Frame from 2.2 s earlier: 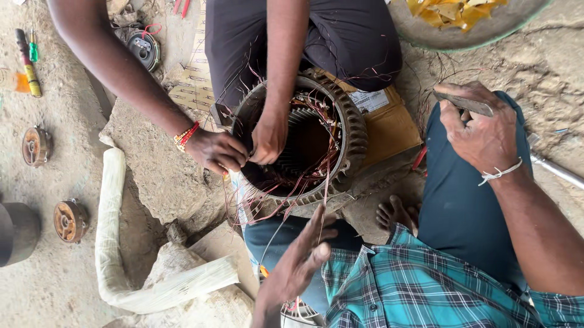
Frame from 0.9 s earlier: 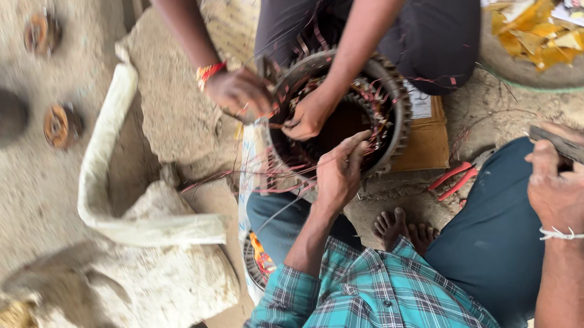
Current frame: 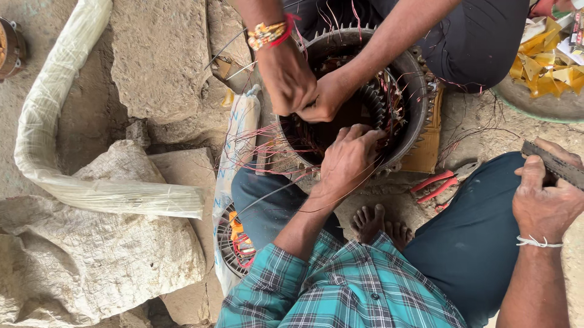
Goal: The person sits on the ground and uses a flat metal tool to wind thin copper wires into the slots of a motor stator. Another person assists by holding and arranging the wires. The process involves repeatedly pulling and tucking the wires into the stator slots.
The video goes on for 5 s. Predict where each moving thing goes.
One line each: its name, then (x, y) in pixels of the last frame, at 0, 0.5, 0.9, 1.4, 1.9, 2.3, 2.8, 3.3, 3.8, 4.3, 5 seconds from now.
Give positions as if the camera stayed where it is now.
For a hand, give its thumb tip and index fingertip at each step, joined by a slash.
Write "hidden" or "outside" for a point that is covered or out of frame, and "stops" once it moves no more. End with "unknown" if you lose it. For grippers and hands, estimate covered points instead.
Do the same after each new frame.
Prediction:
flat metal saw blade: (557, 165) (558, 171) (555, 173) (555, 170) (560, 182) (569, 195) (569, 195) (564, 186) (562, 179) (542, 170) (533, 163)
left hand: (373, 147)/(382, 132) (377, 139)/(385, 126) (376, 129)/(383, 105) (373, 134)/(381, 105) (388, 106)/(368, 83) (373, 107)/(362, 79) (368, 107)/(349, 81) (367, 104)/(344, 70) (370, 105)/(353, 61) (372, 104)/(361, 72) (378, 99)/(357, 64)
right hand: (536, 160)/(537, 147) (536, 165)/(538, 151) (535, 164)/(536, 151) (529, 160)/(531, 150) (537, 169)/(541, 157) (547, 177)/(555, 164) (543, 175)/(549, 167) (546, 172)/(547, 165) (547, 170)/(548, 161) (535, 172)/(530, 167) (530, 168)/(525, 160)

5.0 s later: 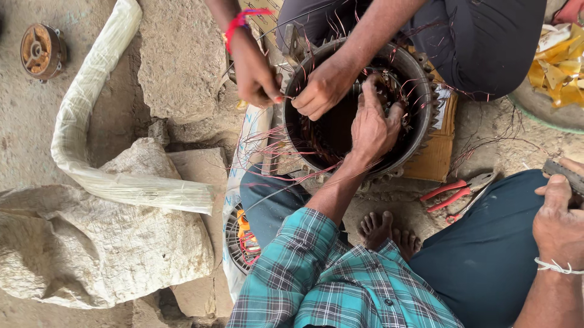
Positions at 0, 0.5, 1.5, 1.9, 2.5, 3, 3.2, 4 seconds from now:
flat metal saw blade: (566, 175) (572, 179) (573, 202) (570, 204) (571, 202) (574, 200) (575, 197) (579, 200)
left hand: (396, 104)/(376, 69) (377, 93)/(369, 88) (379, 82)/(367, 67) (371, 75)/(365, 70) (355, 74)/(361, 77) (348, 85)/(354, 66) (376, 97)/(365, 70) (363, 118)/(359, 119)
right hand: (561, 180)/(556, 171) (557, 180)/(557, 165) (547, 187)/(548, 178) (544, 187)/(547, 178) (547, 190)/(547, 180) (547, 187)/(551, 178) (549, 185)/(552, 178) (552, 184)/(556, 175)

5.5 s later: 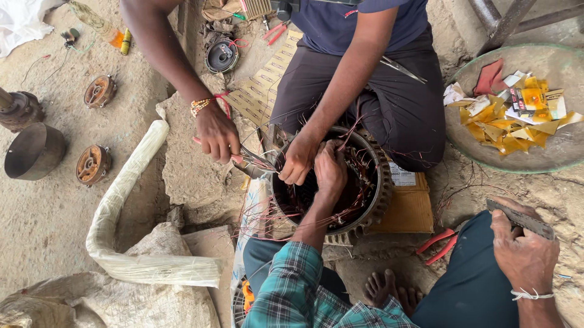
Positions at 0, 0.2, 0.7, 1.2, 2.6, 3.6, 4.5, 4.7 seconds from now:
flat metal saw blade: (521, 220) (521, 220) (522, 225) (521, 222) (533, 208) (528, 205) (518, 203) (518, 205)
thin copper wire strand: hidden hidden hidden hidden hidden (359, 237) (321, 211) hidden
left hand: (341, 147)/(339, 143) (340, 150)/(343, 152) (336, 133)/(348, 144) (303, 189)/(302, 194) (351, 152)/(356, 151) (353, 246)/(363, 248) (303, 208)/(317, 197) (306, 220)/(311, 197)
right hand: (496, 213)/(499, 208) (499, 214)/(499, 208) (498, 218)/(501, 211) (499, 215)/(501, 207) (505, 207)/(507, 202) (504, 204)/(503, 196) (497, 203)/(495, 194) (496, 203)/(496, 196)

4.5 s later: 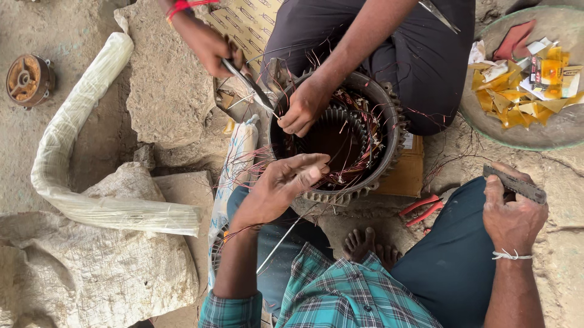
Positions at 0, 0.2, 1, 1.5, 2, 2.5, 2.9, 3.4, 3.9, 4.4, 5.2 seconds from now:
flat metal saw blade: (515, 184) (515, 185) (514, 180) (522, 98) (467, 68) (478, 58) (463, 62) (465, 61) (446, 75) (374, 163) (394, 151)
left hand: (314, 168)/(324, 157) (315, 181)/(318, 156) (280, 227)/(289, 234) (336, 161)/(339, 150) (362, 133)/(352, 129) (351, 130)/(348, 123) (337, 124)/(343, 116) (346, 136)/(350, 124) (309, 152)/(314, 140) (328, 154)/(327, 144) (331, 155)/(329, 144)
right hand: (494, 182)/(495, 173) (495, 182)/(496, 175) (493, 174)/(492, 168) (516, 104)/(504, 93) (441, 63)/(436, 71) (450, 50)/(441, 58) (440, 52)/(436, 67) (434, 54)/(433, 66) (426, 66)/(415, 72) (360, 160)/(350, 147) (374, 133)/(372, 125)

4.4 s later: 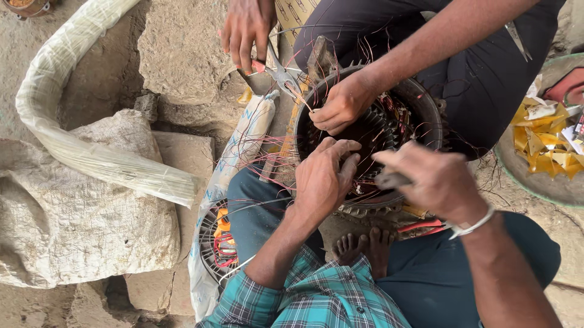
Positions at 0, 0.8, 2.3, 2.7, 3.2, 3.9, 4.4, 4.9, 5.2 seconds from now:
flat metal saw blade: (401, 179) (432, 177) (378, 179) (384, 174) (378, 186) (379, 181) (382, 178) (429, 176) (434, 180)
thin copper wire strand: hidden hidden (356, 148) (355, 145) (358, 158) (356, 160) (339, 170) (359, 167) hidden
left hand: (357, 158)/(357, 146) (358, 160)/(359, 147) (351, 151)/(351, 160) (348, 153)/(349, 157) (360, 163)/(367, 168) (343, 154)/(350, 168) (309, 130)/(319, 140) (315, 141)/(312, 131) (367, 163)/(362, 143)
right hand: (387, 172)/(380, 155) (413, 150)/(416, 141) (376, 175)/(364, 151) (374, 167)/(374, 150) (379, 174)/(362, 154) (385, 172)/(365, 151) (386, 166)/(373, 157) (410, 161)/(414, 151) (411, 173)/(420, 161)

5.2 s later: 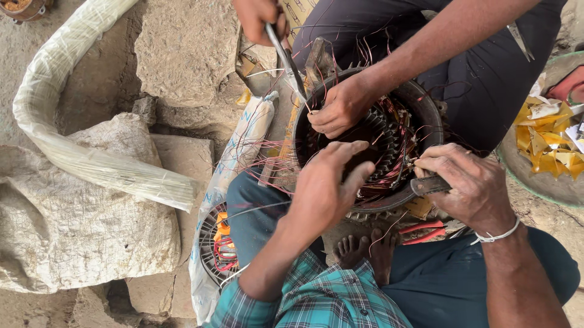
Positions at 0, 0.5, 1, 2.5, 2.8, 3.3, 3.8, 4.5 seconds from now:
flat metal saw blade: (434, 184) (398, 197) (419, 186) (355, 273) (355, 279) (387, 281) (420, 167) (456, 158)
left hand: (368, 169)/(362, 149) (395, 179)/(395, 165) (395, 188)/(398, 174) (387, 134)/(384, 119) (395, 141)/(385, 123) (394, 138)/(388, 131) (380, 157)/(378, 149) (382, 163)/(383, 153)
right hand: (411, 177)/(420, 165) (401, 198)/(394, 174) (412, 182)/(404, 163) (355, 254)/(346, 241) (353, 257)/(343, 247) (367, 255)/(361, 233) (413, 169)/(411, 151) (455, 140)/(450, 140)

